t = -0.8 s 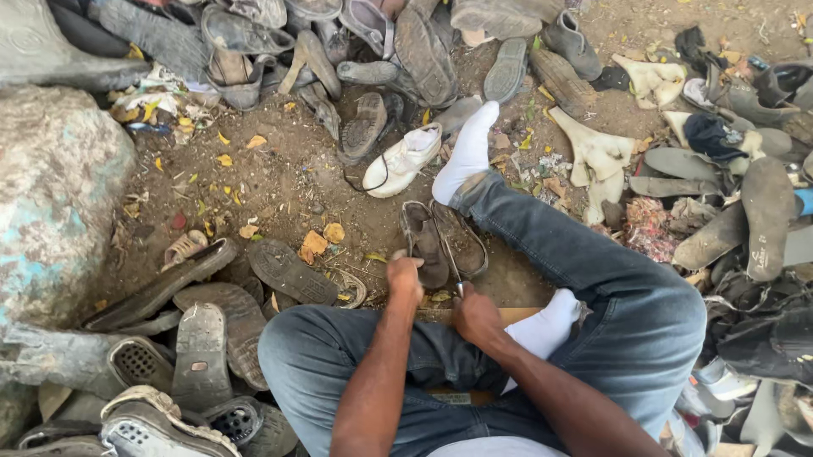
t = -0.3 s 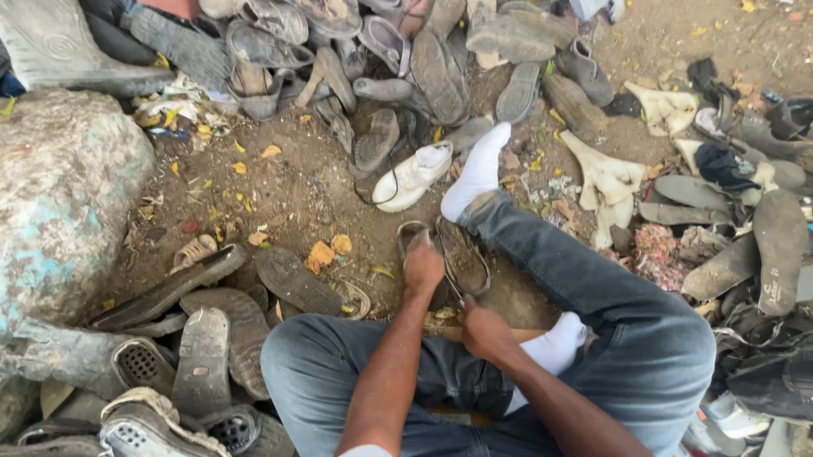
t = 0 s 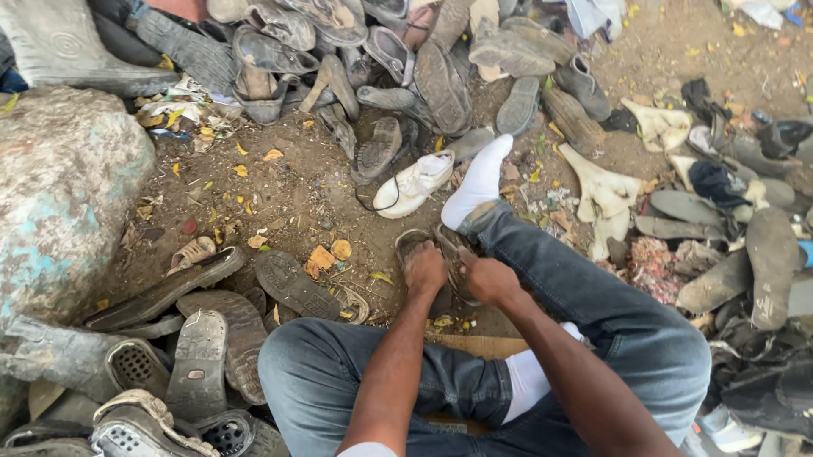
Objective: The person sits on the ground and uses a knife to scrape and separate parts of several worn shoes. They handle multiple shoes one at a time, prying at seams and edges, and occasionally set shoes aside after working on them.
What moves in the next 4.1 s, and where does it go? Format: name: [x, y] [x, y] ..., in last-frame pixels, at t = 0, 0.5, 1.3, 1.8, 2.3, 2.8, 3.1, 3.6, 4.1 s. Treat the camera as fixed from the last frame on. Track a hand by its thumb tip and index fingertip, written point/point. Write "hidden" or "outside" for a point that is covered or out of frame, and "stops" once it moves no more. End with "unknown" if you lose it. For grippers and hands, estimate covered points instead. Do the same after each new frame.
knife: [460, 258] [462, 265] [460, 279] [454, 309] [495, 295] [465, 294] [447, 298] [462, 275] [477, 252]
brown shoe upper: [420, 261] [423, 265] [423, 271] [395, 276] [428, 270] [412, 280] [435, 185] hidden hidden
brown shoe sole with raised rim: [459, 259] [459, 259] [459, 259] [459, 259] [459, 259] [459, 259] [459, 259] [475, 281] [431, 266]
left hand: [441, 250]/[431, 246] [440, 255]/[432, 254] [441, 267]/[429, 254] [411, 257]/[396, 249] [450, 256]/[438, 238] [425, 258]/[423, 254] [472, 195]/[467, 199] [474, 226]/[458, 222] [426, 266]/[424, 269]
right hand: [467, 270]/[466, 258] [473, 279]/[464, 258] [474, 297]/[464, 270] [485, 335]/[481, 326] [510, 308]/[504, 294] [483, 317]/[476, 294] [460, 318]/[455, 298] [480, 304]/[481, 282] [489, 281]/[493, 260]

